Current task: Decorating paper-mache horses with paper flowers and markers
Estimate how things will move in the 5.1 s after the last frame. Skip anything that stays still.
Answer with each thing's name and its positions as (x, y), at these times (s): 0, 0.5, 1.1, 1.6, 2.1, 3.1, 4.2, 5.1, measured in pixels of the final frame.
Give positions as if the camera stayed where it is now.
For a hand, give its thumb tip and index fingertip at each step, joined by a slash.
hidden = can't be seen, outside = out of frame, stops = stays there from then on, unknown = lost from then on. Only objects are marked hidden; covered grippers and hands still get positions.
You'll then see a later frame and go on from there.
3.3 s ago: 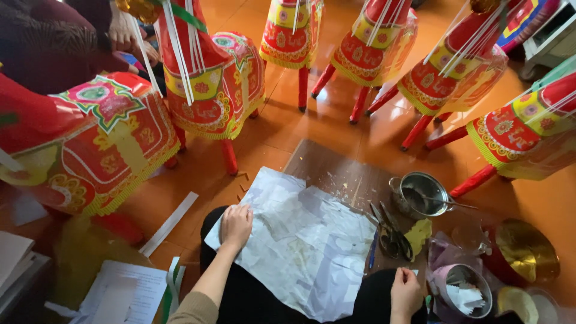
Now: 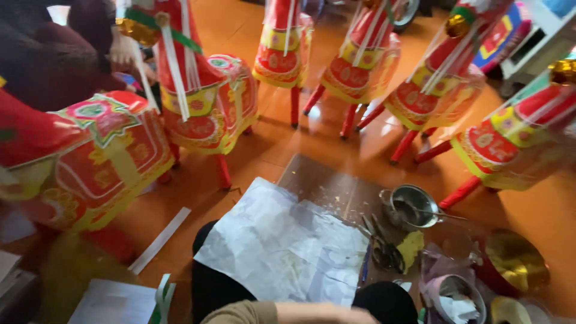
left hand: outside (410, 321)/(424, 311) outside outside outside outside outside outside

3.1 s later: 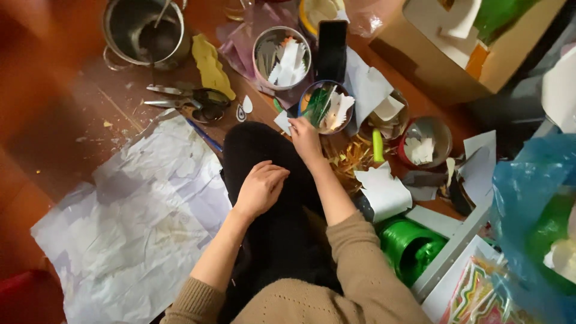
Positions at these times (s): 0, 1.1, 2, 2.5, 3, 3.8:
stack of dark and cream paper cutouts: (457, 189) (457, 189) (457, 189) (455, 182) (460, 175) (459, 177)
left hand: (286, 177)/(288, 174) (288, 176)/(290, 172) (287, 178)/(292, 176) (284, 179)/(289, 177) (278, 178)/(283, 175) (267, 188)/(272, 178)
right hand: (288, 127)/(286, 120) (245, 113)/(253, 93) (437, 168)/(435, 171) (452, 194)/(448, 192) (464, 188)/(460, 186) (452, 187)/(454, 183)

